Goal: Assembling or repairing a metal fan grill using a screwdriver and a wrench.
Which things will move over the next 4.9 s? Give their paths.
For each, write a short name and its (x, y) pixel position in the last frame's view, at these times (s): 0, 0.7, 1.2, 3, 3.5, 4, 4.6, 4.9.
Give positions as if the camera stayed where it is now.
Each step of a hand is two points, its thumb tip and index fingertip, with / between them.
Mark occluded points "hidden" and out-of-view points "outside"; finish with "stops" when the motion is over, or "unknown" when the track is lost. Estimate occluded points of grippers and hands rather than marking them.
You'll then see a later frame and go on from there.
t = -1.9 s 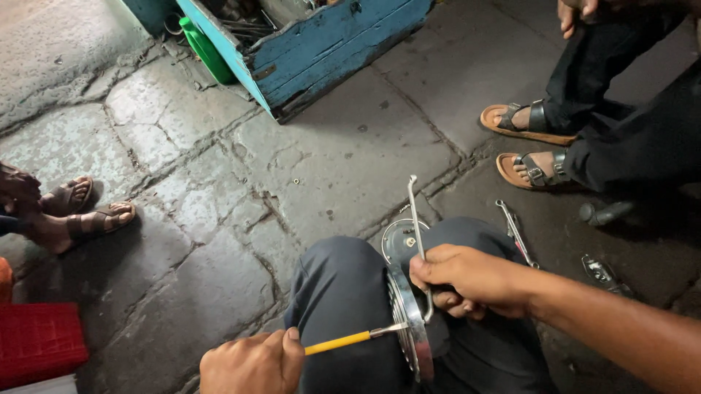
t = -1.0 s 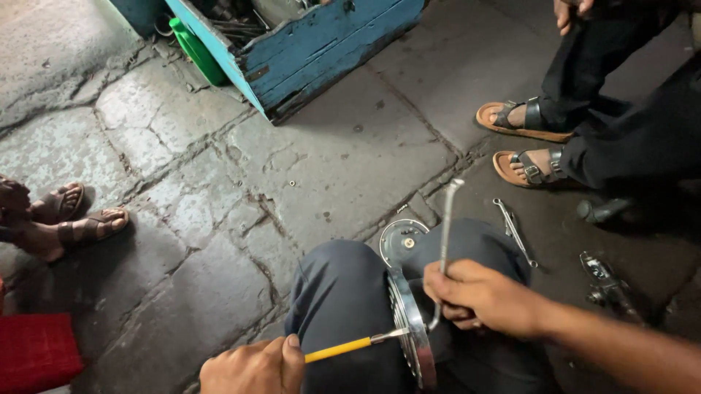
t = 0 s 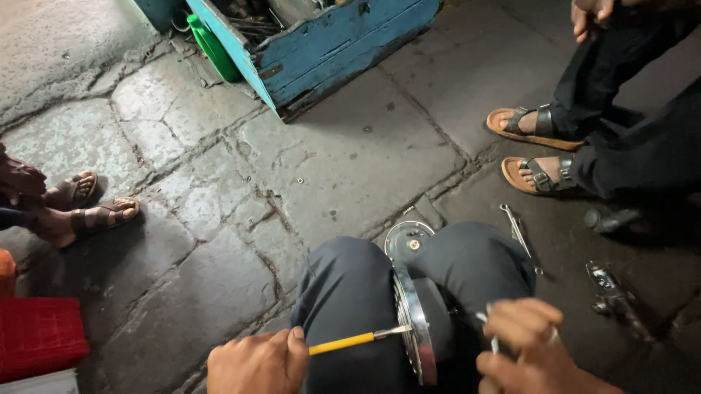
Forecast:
yellow screwdriver with green handle: (326, 347) (321, 345) (321, 346) hidden (328, 366) (301, 369) (323, 362) (318, 360)
long silver offset ring wrench: (494, 345) (443, 316) (441, 318) (456, 329) (407, 299) (421, 366) (564, 334) (580, 317)
round chrome grill assembly: (417, 324) (417, 324) (417, 324) (417, 324) (401, 294) (410, 312) (428, 329) (428, 329)
right hand: (475, 366)/(485, 357) (431, 329)/(423, 316) (434, 334)/(422, 311) (438, 327)/(444, 328) (391, 305)/(423, 307) (408, 341)/(433, 351) (547, 323)/(499, 341) (551, 293)/(519, 319)

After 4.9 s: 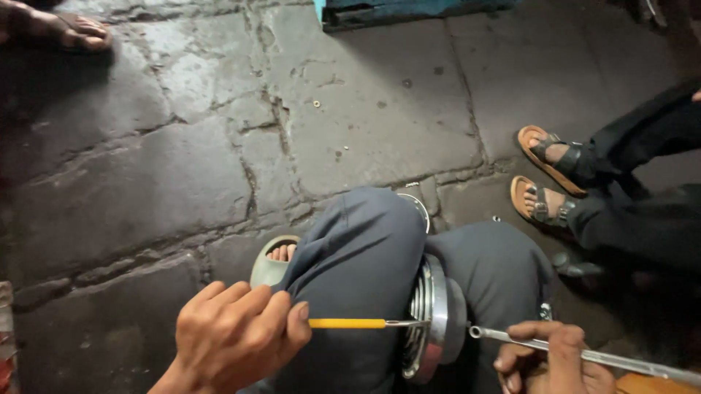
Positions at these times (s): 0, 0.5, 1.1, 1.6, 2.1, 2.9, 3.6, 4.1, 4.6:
yellow screwdriver with green handle: (332, 323) (333, 324) (351, 328) (292, 299) (294, 300) (365, 317) (357, 316) (344, 334) (341, 325)
long silver offset ring wrench: (592, 356) (512, 264) (584, 318) (618, 319) (584, 304) outside (570, 376) (435, 354) (555, 349)
round chrome grill assembly: (434, 321) (434, 321) (434, 321) (434, 321) (434, 321) (434, 321) (434, 321) (449, 292) (438, 321)
left hand: (301, 301)/(265, 329) (300, 299)/(266, 329) (320, 311)/(275, 336) (276, 275)/(239, 319) (279, 276)/(240, 318) (332, 288)/(309, 299) (331, 302)/(295, 329) (272, 296)/(269, 306) (197, 279)/(229, 326)
right hand: (574, 327)/(520, 334) (476, 265)/(470, 305) (544, 293)/(533, 326) (585, 283)/(580, 315) (556, 273)/(547, 312) (486, 351)/(482, 346) (536, 325)/(513, 342) (435, 333)/(427, 321) (538, 347)/(489, 309)

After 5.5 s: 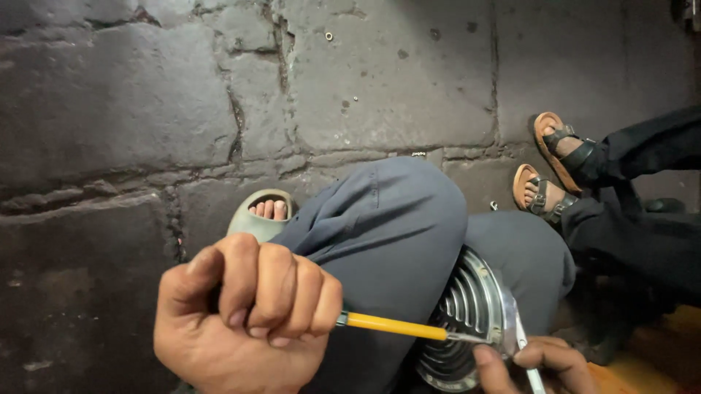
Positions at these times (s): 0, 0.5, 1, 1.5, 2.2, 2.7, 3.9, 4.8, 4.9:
yellow screwdriver with green handle: (370, 322) (359, 306) (368, 310) (373, 312) (392, 324) (351, 316) (393, 312) (396, 325) (387, 322)
long silver offset ring wrench: (535, 379) (538, 375) (535, 376) (535, 376) (544, 384) (630, 334) (614, 341) (638, 379) (638, 348)
left hand: (195, 261)/(224, 329) (192, 240)/(223, 302) (209, 238)/(232, 296) (211, 237)/(239, 296) (230, 247)/(254, 310) (225, 254)/(239, 313) (270, 242)/(287, 296) (273, 258)/(285, 311) (272, 261)/(284, 315)
right hand: (483, 347)/(526, 353) (491, 344)/(529, 349) (489, 345)/(527, 348) (489, 342)/(526, 350) (521, 369)/(541, 365) (572, 333)/(559, 357) (562, 330)/(546, 364) (578, 356)/(568, 382) (580, 339)/(575, 371)

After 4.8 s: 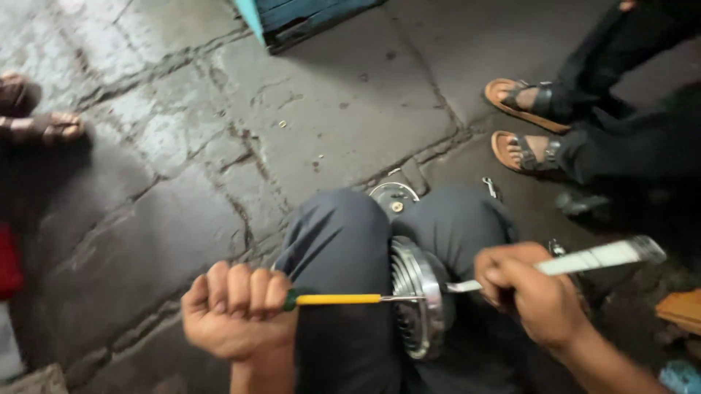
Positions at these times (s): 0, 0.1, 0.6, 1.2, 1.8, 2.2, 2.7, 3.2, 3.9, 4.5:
yellow screwdriver with green handle: (318, 299) (316, 300) (322, 307) (241, 300) (317, 334) (344, 344) (314, 337) (330, 325) (334, 319) (330, 319)
long silver offset ring wrench: (550, 268) (528, 241) (464, 224) (465, 206) (462, 210) (475, 222) (474, 231) (492, 237) (540, 272) (504, 327)
left hand: (197, 278)/(219, 309) (200, 281)/(223, 313) (210, 287)/(231, 321) (163, 307)/(193, 335) (274, 358)/(269, 334) (318, 355)/(283, 340) (291, 355)/(255, 355) (313, 350)/(271, 342) (322, 336)/(284, 327) (325, 330)/(277, 332)
right hand: (493, 270)/(500, 297) (478, 255)/(489, 283) (442, 246)/(463, 265) (455, 238)/(478, 251) (450, 245)/(468, 260) (449, 247)/(473, 272) (450, 262)/(462, 288) (470, 280)/(479, 286) (492, 274)/(495, 290) (491, 323)/(494, 326)

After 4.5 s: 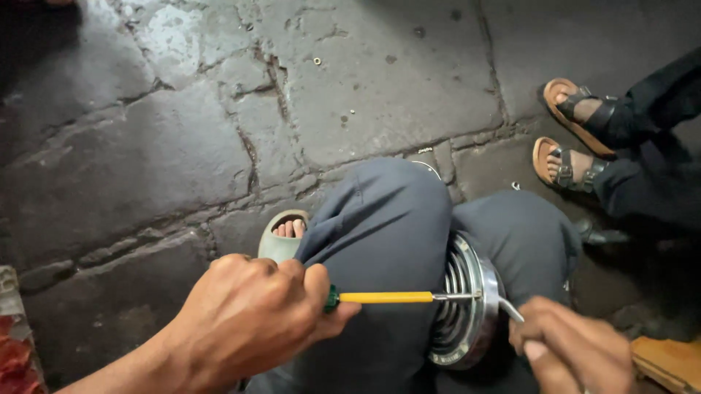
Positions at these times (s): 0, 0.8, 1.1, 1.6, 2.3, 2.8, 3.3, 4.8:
yellow screwdriver with green handle: (361, 298) (357, 295) (363, 293) (369, 308) (373, 298) (366, 306) (342, 309) (549, 337)
long silver offset ring wrench: (548, 348) (632, 303) (613, 267) (637, 329) (552, 380) (552, 372) (577, 245) (566, 355)
left hand: (353, 309)/(295, 299) (340, 302)/(277, 302) (347, 298)/(284, 303) (348, 313)/(301, 308) (357, 314)/(318, 296) (350, 322)/(305, 303) (328, 315)/(286, 311) (448, 332)/(483, 300)
right hand: (535, 340)/(535, 343) (583, 292)/(590, 328) (574, 278)/(587, 301) (550, 311)/(546, 321) (527, 343)/(527, 346) (537, 376)/(540, 374) (541, 268)/(555, 304) (522, 349)/(506, 368)

